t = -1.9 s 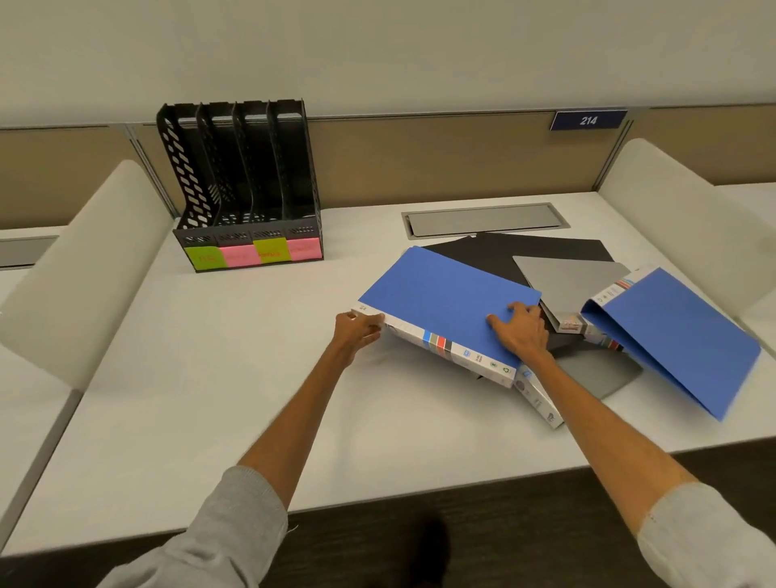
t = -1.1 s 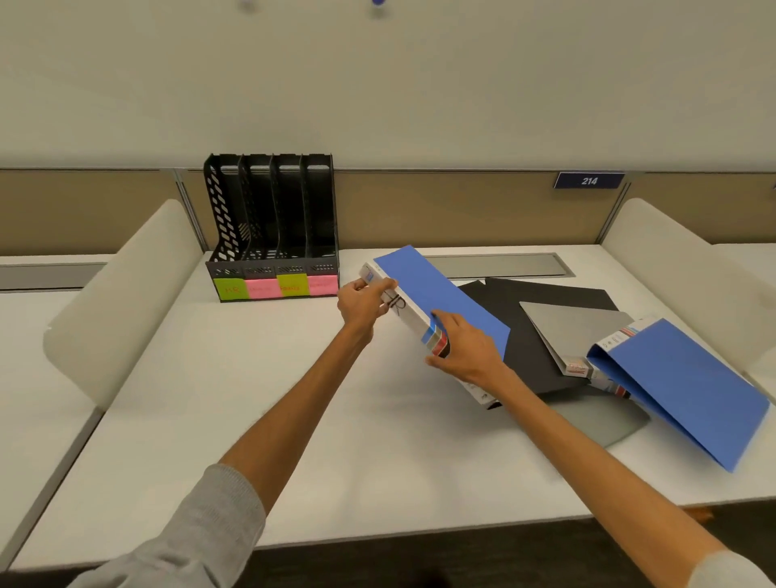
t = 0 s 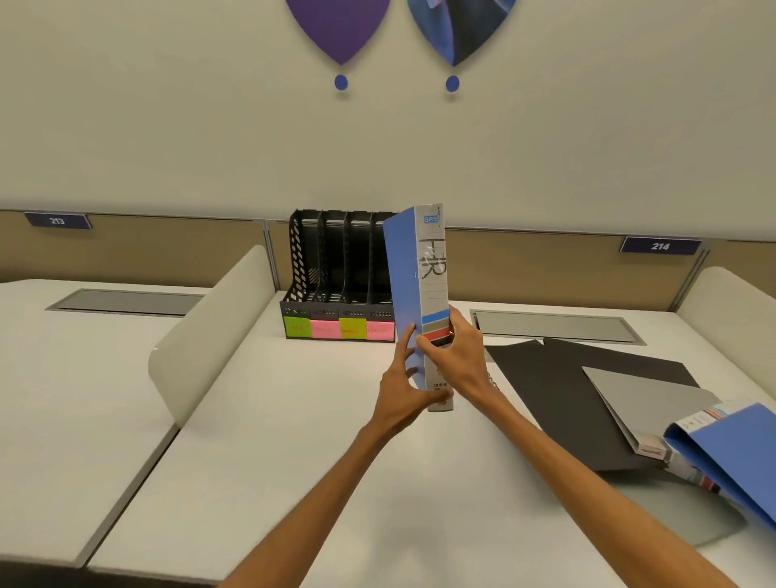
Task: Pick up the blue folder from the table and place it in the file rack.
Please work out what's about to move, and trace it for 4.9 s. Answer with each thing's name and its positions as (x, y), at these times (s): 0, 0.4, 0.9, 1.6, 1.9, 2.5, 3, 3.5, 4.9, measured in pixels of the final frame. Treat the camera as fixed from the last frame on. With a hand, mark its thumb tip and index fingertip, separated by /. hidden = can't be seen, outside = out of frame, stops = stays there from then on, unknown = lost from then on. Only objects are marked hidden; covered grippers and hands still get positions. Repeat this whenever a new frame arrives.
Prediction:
blue HR folder: (420, 297) (403, 284) (400, 275) (359, 265) (333, 252) (300, 240) (302, 249) (288, 226) (287, 370)
left hand: (453, 384)/(419, 326) (431, 357)/(392, 308) (411, 345)/(387, 296) (379, 328)/(351, 283) (346, 312)/(320, 270) (306, 292)/(283, 257) (304, 291)/(282, 257) (302, 281)/(274, 252) (231, 391)/(228, 380)
right hand: (415, 335)/(436, 307) (391, 316)/(414, 283) (417, 197)/(429, 168) (365, 173)/(355, 175) (332, 166)/(323, 167) (282, 166)/(276, 168) (286, 183)/(282, 183) (271, 158)/(267, 152) (310, 389)/(331, 382)

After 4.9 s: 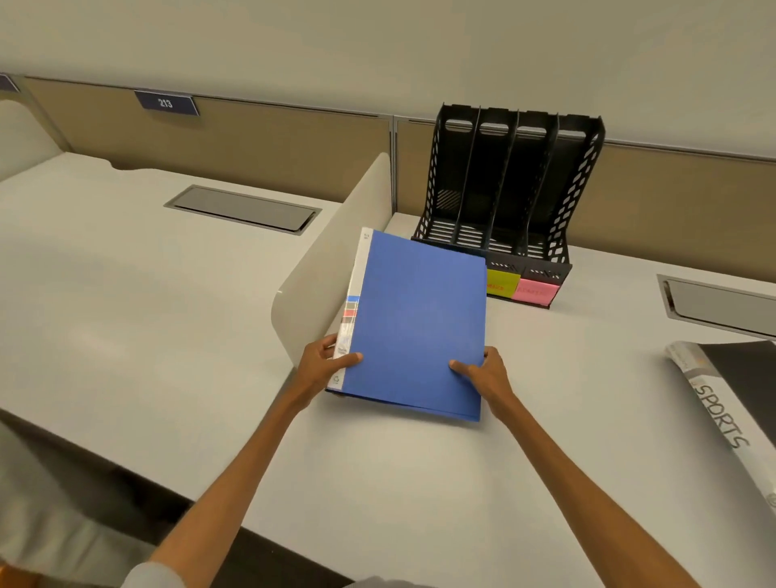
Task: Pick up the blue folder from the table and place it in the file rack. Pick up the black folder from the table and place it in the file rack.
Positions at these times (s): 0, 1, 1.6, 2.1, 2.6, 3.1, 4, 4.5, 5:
blue HR folder: (412, 324) (389, 352) stops
left hand: (361, 356)/(356, 339) (401, 346)/(388, 332) (610, 375)/(592, 366) outside outside outside outside outside outside
right hand: (449, 363)/(472, 356) (490, 373)/(516, 400) (720, 401)/(718, 418) outside outside outside outside unknown

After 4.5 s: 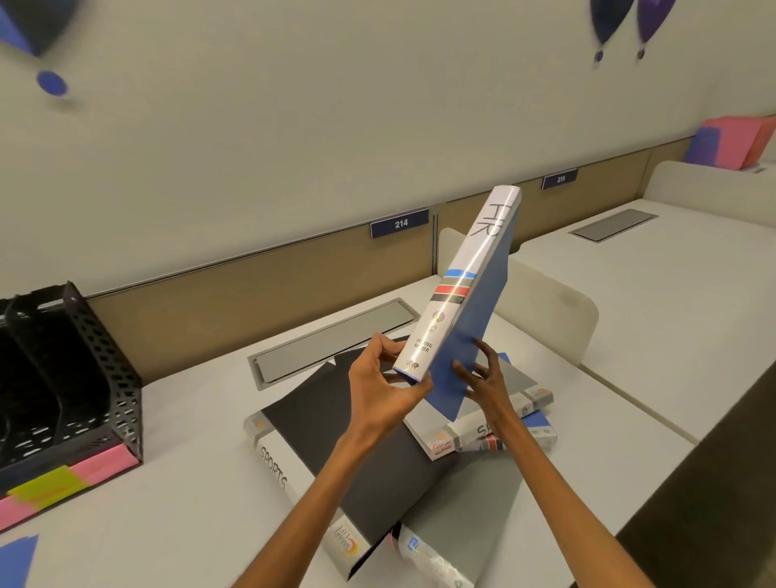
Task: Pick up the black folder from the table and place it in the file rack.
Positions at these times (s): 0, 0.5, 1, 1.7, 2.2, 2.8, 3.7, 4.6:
blue HR folder: (467, 297) (410, 312) (349, 316) (122, 382) outside outside outside outside
left hand: (435, 370)/(408, 342) (345, 378)/(322, 358) (296, 397)/(271, 373) (15, 478)/outside outside outside outside (290, 464)/(261, 466)

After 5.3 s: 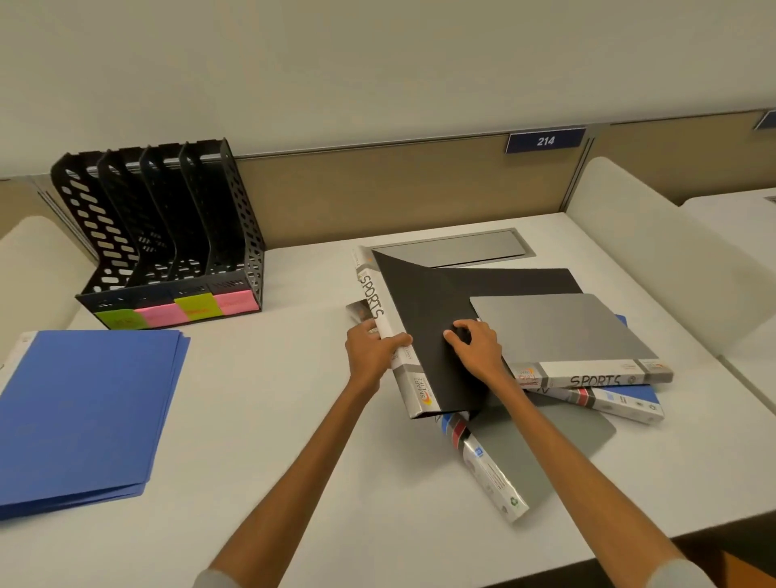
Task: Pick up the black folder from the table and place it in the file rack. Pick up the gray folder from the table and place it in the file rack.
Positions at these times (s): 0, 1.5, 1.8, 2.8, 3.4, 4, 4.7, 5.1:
black SPORTS folder: (424, 333) (379, 257) (326, 292) (248, 397) (239, 399) stops
left hand: (410, 332)/(389, 319) (347, 270)/(326, 242) (259, 311)/(251, 296) (169, 424)/(165, 415) (170, 410)/(162, 393) (301, 369)/(295, 378) (423, 355)/(403, 361) (427, 360)/(403, 356)
right hand: (447, 331)/(456, 324) (403, 283)/(428, 281) (353, 305)/(388, 297) (261, 405)/(306, 382) (261, 406)/(293, 385) (370, 361)/(386, 350) (454, 355)/(461, 347) (453, 356)/(457, 346)

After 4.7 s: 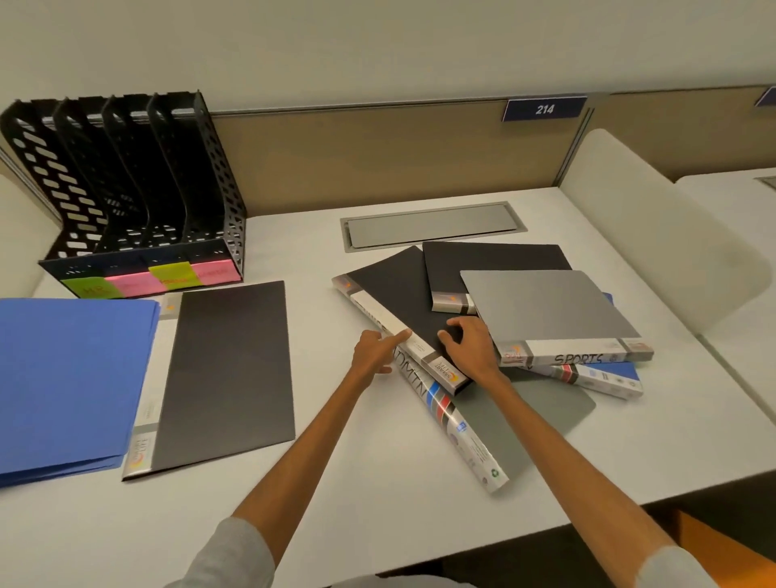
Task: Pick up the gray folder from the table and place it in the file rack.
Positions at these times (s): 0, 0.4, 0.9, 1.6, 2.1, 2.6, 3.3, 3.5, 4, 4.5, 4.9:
gray SPORTS folder: (552, 315) (552, 315) (552, 315) (552, 315) (548, 316) (532, 265) (465, 232) (437, 215) (374, 220) (262, 227) (183, 272)
left hand: (410, 330)/(390, 337) (414, 336)/(391, 331) (414, 335)/(402, 333) (476, 323)/(461, 316) (523, 338)/(508, 341) (502, 252)/(506, 247) (460, 194)/(456, 195) (503, 259)/(452, 203) (362, 273)/(335, 221) (186, 300)/(165, 263) (95, 336)/(81, 304)
right hand: (442, 331)/(449, 324) (441, 332)/(445, 322) (443, 330)/(448, 320) (533, 314)/(532, 306) (596, 333)/(613, 332) (596, 297)/(605, 305) (525, 273)/(525, 275) (489, 267)/(486, 271) (394, 279)/(427, 240) (269, 285)/(321, 236) (209, 320)/(252, 276)

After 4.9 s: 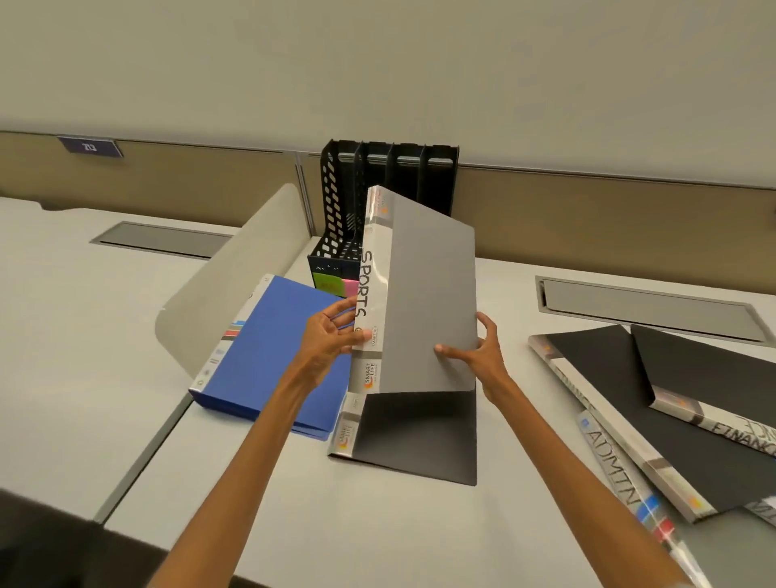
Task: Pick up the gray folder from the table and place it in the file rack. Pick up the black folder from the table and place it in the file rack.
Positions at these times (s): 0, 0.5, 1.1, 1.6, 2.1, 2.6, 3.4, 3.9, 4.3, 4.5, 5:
gray SPORTS folder: (415, 295) (413, 378) (410, 380) stops
black FINANCE folder: (643, 412) (643, 412) (643, 412) (643, 412) (654, 406) (708, 413) (730, 366) (673, 316) (643, 283) (621, 284) (554, 357)
left hand: (369, 334)/(361, 304) (357, 389)/(339, 364) (361, 387)/(351, 367) (462, 394)/(453, 380) (649, 431)/(624, 430) (703, 433)/(655, 421) (775, 373)/(721, 344) (715, 317)/(674, 287) (694, 314)/(652, 266) (659, 308)/(627, 267) (510, 353)/(486, 342)
right hand: (437, 345)/(473, 315) (422, 409)/(474, 390) (425, 411)/(460, 395) (527, 411)/(553, 398) (642, 448)/(676, 437) (743, 441)/(760, 447) outside/(772, 424) (695, 363)/(680, 365) (635, 344)/(629, 350) (626, 338)/(621, 351) (579, 392)/(609, 401)

